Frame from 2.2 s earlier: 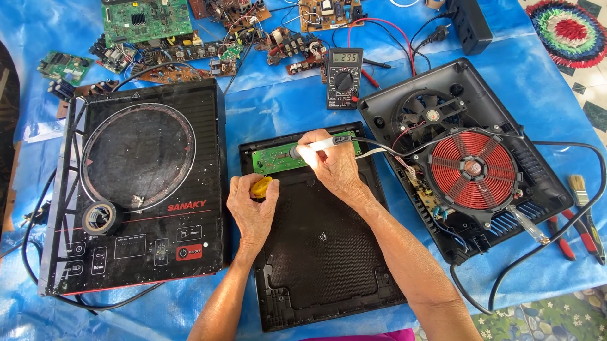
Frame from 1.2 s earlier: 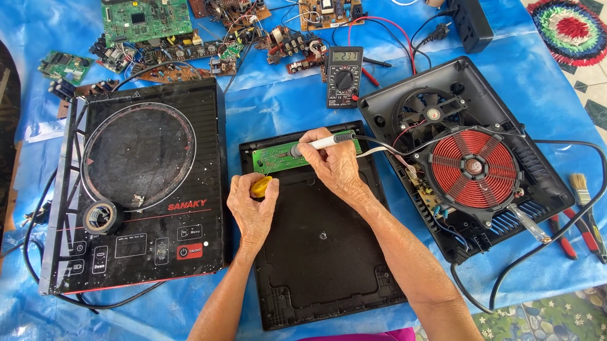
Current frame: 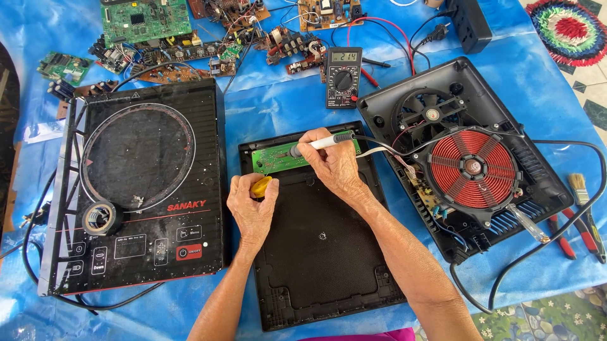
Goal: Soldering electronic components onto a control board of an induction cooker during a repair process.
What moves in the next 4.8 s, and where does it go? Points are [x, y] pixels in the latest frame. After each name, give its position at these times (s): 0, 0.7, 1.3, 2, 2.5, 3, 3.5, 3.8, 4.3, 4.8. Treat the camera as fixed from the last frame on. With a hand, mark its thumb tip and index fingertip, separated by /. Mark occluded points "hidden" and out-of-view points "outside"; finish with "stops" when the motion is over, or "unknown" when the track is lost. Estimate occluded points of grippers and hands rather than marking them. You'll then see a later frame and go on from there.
white soldering iron: [319, 144] [319, 143] [319, 144] [323, 142] [324, 141] [324, 141] stops
right hand: [300, 143]/[300, 144] [301, 141]/[301, 143] [301, 141]/[301, 143] [304, 141]/[304, 143] [306, 139]/[307, 143] [306, 138]/[306, 142] stops

